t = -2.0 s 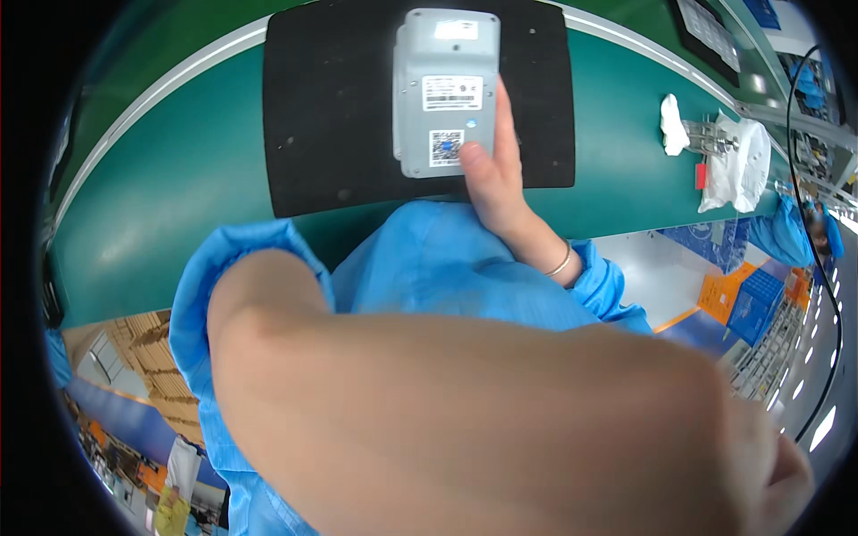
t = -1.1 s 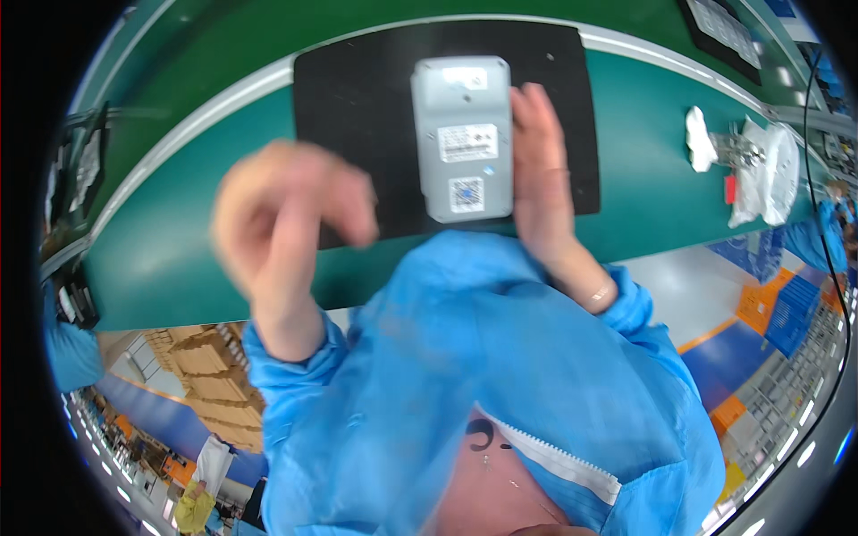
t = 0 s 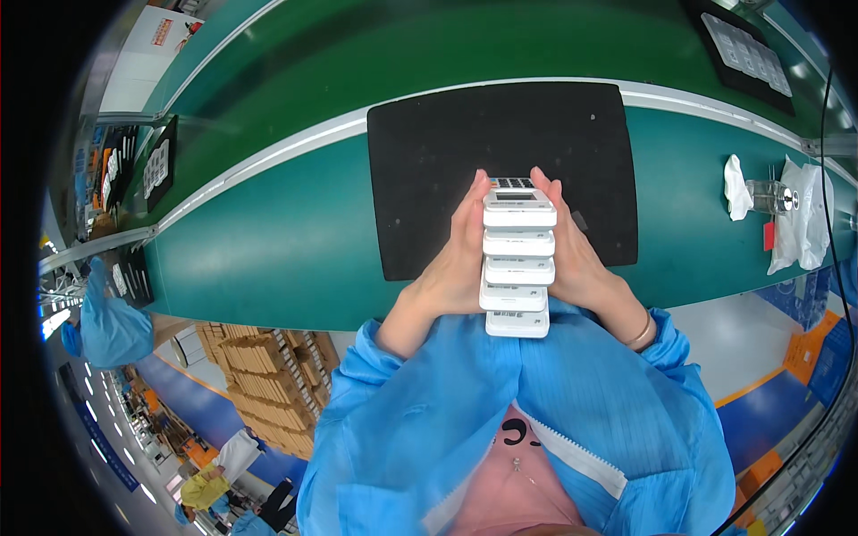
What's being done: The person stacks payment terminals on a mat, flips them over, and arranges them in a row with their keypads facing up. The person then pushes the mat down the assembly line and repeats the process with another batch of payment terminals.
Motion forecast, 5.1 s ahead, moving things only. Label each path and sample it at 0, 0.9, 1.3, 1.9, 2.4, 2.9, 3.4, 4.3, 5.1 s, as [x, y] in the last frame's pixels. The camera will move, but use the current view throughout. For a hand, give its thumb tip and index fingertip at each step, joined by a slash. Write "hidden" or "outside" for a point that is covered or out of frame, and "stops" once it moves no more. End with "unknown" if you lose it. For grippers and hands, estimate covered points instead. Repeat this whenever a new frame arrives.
batch of five white and grey payment terminals: [517, 257] [510, 205] [525, 199] [440, 225] [492, 198] [510, 196] [516, 199] [480, 195] [442, 198]
black mat: [501, 178] [501, 178] [501, 178] [501, 178] [501, 178] [501, 178] [501, 178] [487, 179] [455, 180]
left hand: [527, 293]/[475, 191] [417, 183]/[448, 133] [466, 180]/[474, 125] [430, 274]/[387, 196] [504, 271]/[460, 215] [476, 258]/[481, 223] [480, 254]/[495, 226] [418, 271]/[409, 258] [451, 279]/[454, 260]
right hand: [509, 266]/[557, 177] [535, 247]/[540, 152] [550, 257]/[585, 157] [552, 212]/[553, 152] [537, 224]/[565, 157] [531, 255]/[549, 164] [548, 267]/[530, 193] [626, 235]/[609, 197] [598, 207]/[584, 202]

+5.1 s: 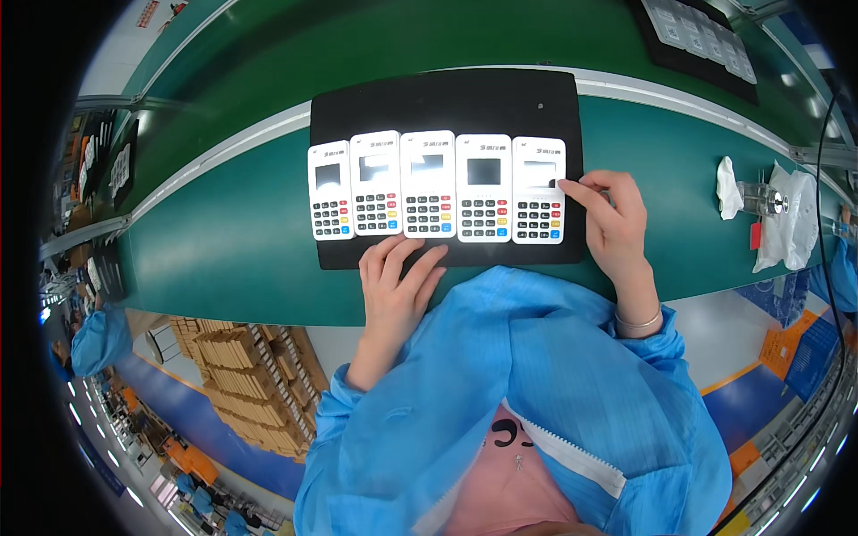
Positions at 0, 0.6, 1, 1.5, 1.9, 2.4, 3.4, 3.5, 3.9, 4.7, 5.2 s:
batch of five white and grey payment terminals: [429, 185] [432, 184] [369, 112] [371, 110] [374, 108] [376, 108] [352, 111] [354, 111] [355, 108] [280, 10] [280, 10]
black mat: [442, 167] [438, 169] [389, 99] [392, 103] [400, 97] [400, 95] [367, 101] [369, 101] [367, 97] [292, 15] [292, 15]
batch of five white and grey payment terminals: [702, 36] [702, 36] [702, 36] [702, 36] [702, 36] [702, 36] [702, 36] [702, 36] [702, 36] [647, 13] [597, 26]
black mat: [694, 42] [694, 42] [694, 42] [694, 42] [694, 42] [694, 42] [694, 42] [694, 42] [694, 42] [637, 12] [586, 29]
white wiping cloth: [728, 189] [728, 189] [728, 189] [728, 189] [778, 237] [795, 206] [544, 113] [542, 111] [575, 120] [721, 170] [721, 170]
left hand: [436, 270]/[440, 250] [443, 270]/[446, 250] [382, 196]/[383, 175] [364, 195]/[362, 174] [361, 188]/[358, 166] [379, 189]/[377, 168] [385, 199]/[384, 177] [384, 199]/[382, 177] [394, 196]/[393, 174] [438, 58]/[435, 42] [404, 54]/[406, 44]
right hand: [591, 199]/[577, 193] [625, 171]/[622, 165] [595, 165]/[603, 164] [715, 210]/[716, 209] [774, 227]/[774, 222] [777, 213]/[778, 202] [554, 122]/[544, 109] [554, 120]/[542, 105] [593, 125]/[592, 114] [580, 33]/[612, 31] [582, 114]/[583, 109]

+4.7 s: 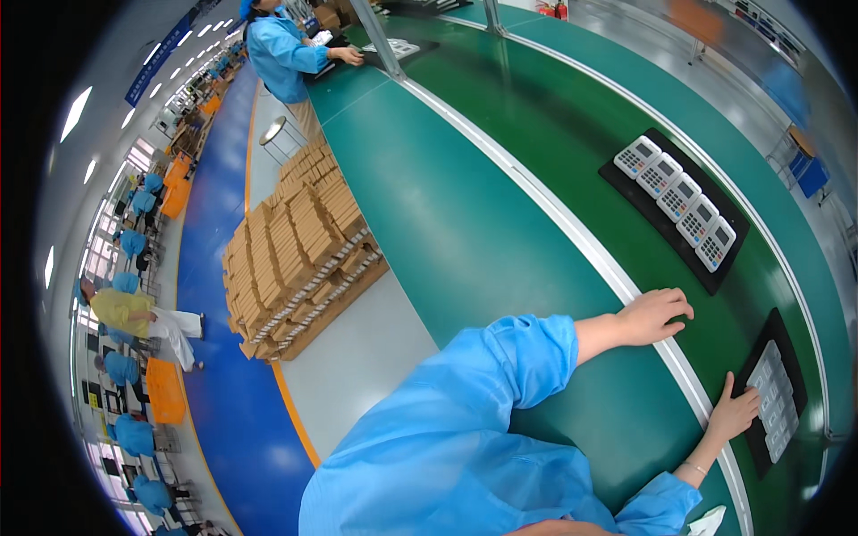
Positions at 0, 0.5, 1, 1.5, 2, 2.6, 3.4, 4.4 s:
batch of five white and grey payment terminals: [774, 399] [744, 390] [586, 429] [596, 432] [608, 424] [615, 430] [623, 429] [631, 424]
black mat: [770, 393] [738, 380] [578, 406] [588, 402] [588, 402] [602, 422] [618, 422] [640, 419]
left hand: [679, 323]/[688, 314] [671, 298]/[677, 293] [601, 244]/[606, 239] [530, 425]/[559, 369] [565, 435]/[602, 387] [559, 391]/[567, 344] [552, 371]/[573, 341] [565, 370]/[583, 337]
right hand: [734, 378]/[748, 391] [690, 425]/[694, 424] [530, 456]/[536, 444] [585, 499]/[652, 489] [594, 491]/[658, 488] [655, 498]/[669, 482] [664, 497]/[674, 480] [666, 488]/[683, 475]

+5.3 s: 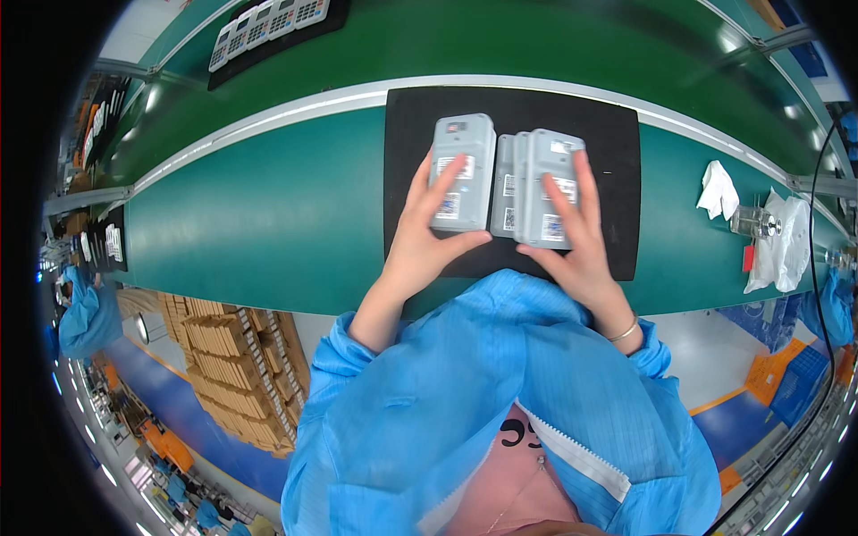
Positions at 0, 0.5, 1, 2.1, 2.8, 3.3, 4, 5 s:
batch of five white and grey payment terminals: [508, 181] [530, 178] [514, 201] [497, 216] [527, 201] [434, 212] [507, 182] [547, 183]
left hand: [486, 243]/[462, 157] [544, 253]/[511, 157] [500, 289]/[474, 142] [441, 293]/[436, 155] [476, 249]/[477, 132] [422, 266]/[392, 172] [487, 248]/[450, 182] [484, 256]/[506, 134]
right hand: [522, 248]/[541, 177] [546, 197]/[566, 139] [502, 258]/[562, 155] [524, 240]/[522, 165] [533, 263]/[570, 162] [540, 205]/[554, 151] [537, 221]/[566, 169] [531, 265]/[554, 153]

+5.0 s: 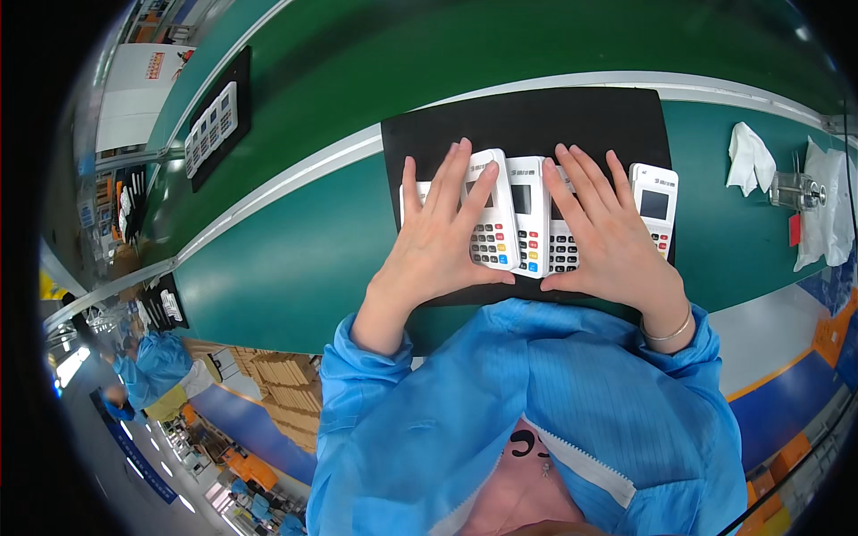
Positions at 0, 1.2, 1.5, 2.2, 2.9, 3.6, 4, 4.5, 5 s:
batch of five white and grey payment terminals: [531, 214] [468, 215] [327, 215] [300, 71] [293, 76] stops
black mat: [530, 194] [482, 191] [351, 198] [319, 67] [309, 71] stops
left hand: [502, 279]/[489, 159] [422, 267]/[404, 248] [404, 262]/[373, 244] [358, 99]/[332, 90] [480, 67]/[501, 70] [570, 149]/[613, 155] [584, 184]/[567, 222] [593, 174]/[576, 204] [607, 133]/[607, 139]
right hand: [550, 283]/[546, 166] [624, 209]/[614, 170] [513, 247]/[477, 206] [465, 179]/[442, 160] [494, 133]/[490, 159] [563, 112]/[571, 191] [519, 158]/[534, 214] [531, 134]/[530, 189] [580, 100]/[556, 119]

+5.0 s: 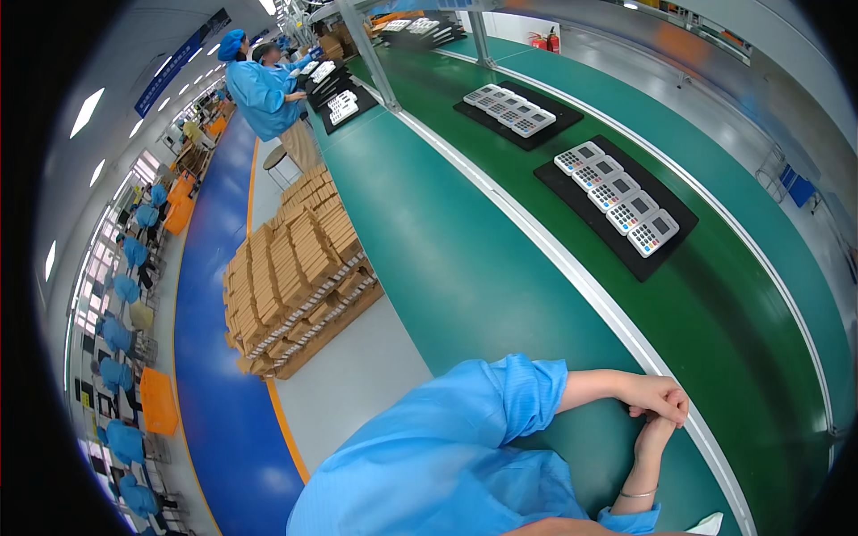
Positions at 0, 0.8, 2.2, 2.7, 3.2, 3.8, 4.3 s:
left hand: [678, 423]/[670, 426] [654, 463]/[674, 429] [671, 470]/[668, 446] [675, 466]/[680, 453] [659, 477]/[681, 460] [672, 484]/[673, 465] [683, 478]/[685, 472]
right hand: [685, 395]/[662, 390] [706, 422]/[669, 379] [712, 435]/[661, 411] [717, 440]/[672, 415] [718, 449]/[672, 421] [715, 458]/[669, 432] [719, 461]/[680, 435]

